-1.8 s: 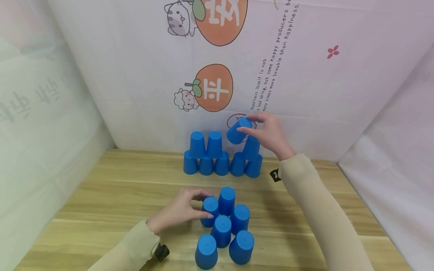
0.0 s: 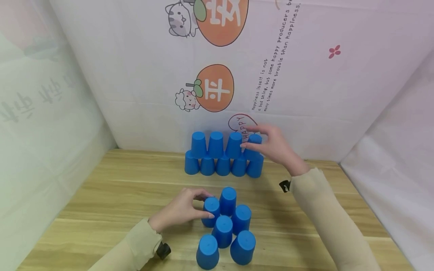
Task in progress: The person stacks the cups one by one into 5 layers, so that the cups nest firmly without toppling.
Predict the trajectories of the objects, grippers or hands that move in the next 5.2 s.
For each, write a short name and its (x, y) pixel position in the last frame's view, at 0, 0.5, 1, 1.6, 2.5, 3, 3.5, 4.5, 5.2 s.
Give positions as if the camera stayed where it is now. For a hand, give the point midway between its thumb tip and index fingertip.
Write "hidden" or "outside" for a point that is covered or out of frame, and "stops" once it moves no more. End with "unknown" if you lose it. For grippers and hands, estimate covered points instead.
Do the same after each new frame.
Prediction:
blue plastic cup: (210, 212) (210, 212) (211, 211) (211, 212) (206, 173) (204, 134) (209, 123) stops
blue plastic cup: (241, 218) (241, 218) (241, 218) (240, 217) (240, 218) (240, 217) (241, 218) (245, 206) (257, 135)
left hand: (219, 207) (219, 207) (218, 207) (218, 210) (212, 175) (211, 135) (214, 123) (211, 124) (211, 126)
right hand: (247, 137) (255, 164) (250, 200) (245, 212) (245, 213) (246, 212) (246, 214) (249, 201) (261, 132)

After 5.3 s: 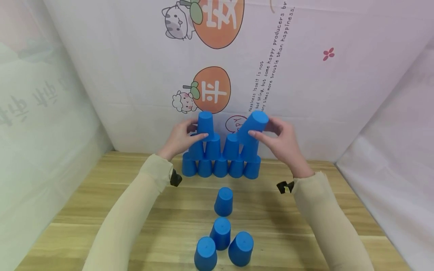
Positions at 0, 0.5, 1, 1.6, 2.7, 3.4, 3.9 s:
blue plastic cup: (253, 128) (237, 118) (227, 126) stops
left hand: (208, 127) (208, 128) (207, 128) (208, 128) (204, 150) (214, 204) (216, 234)
right hand: (258, 125) (242, 115) (230, 122) (237, 124) (231, 181) (228, 194) (226, 196)

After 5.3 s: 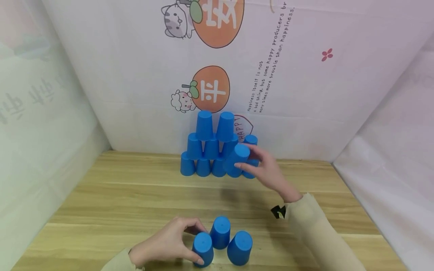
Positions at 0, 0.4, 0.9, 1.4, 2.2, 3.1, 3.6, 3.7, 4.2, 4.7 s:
blue plastic cup: (237, 160) (249, 124) (248, 119) (246, 126) stops
blue plastic cup: (203, 249) (203, 249) (197, 245) (188, 179) (204, 110) (217, 100) stops
left hand: (211, 245) (210, 246) (205, 242) (193, 177) (206, 105) (220, 94) (220, 95) (220, 95) (211, 91) (218, 133)
right hand: (242, 155) (256, 120) (253, 113) (251, 119) (249, 121) (266, 122) (242, 165) (241, 170) (241, 195) (243, 226)

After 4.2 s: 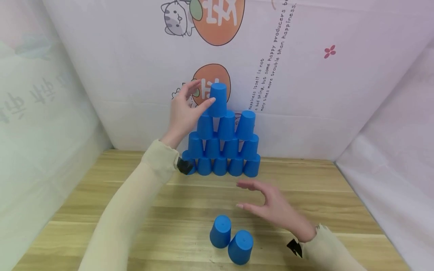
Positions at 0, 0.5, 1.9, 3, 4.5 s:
blue plastic cup: (241, 247) (241, 247) (255, 182) (264, 110) (239, 100)
blue plastic cup: (220, 231) (220, 231) (220, 231) (221, 234) (199, 142)
left hand: (211, 90) (219, 132) (231, 217) (229, 232) (205, 142)
right hand: (242, 194) (244, 225) (261, 177) (271, 102) (247, 89)

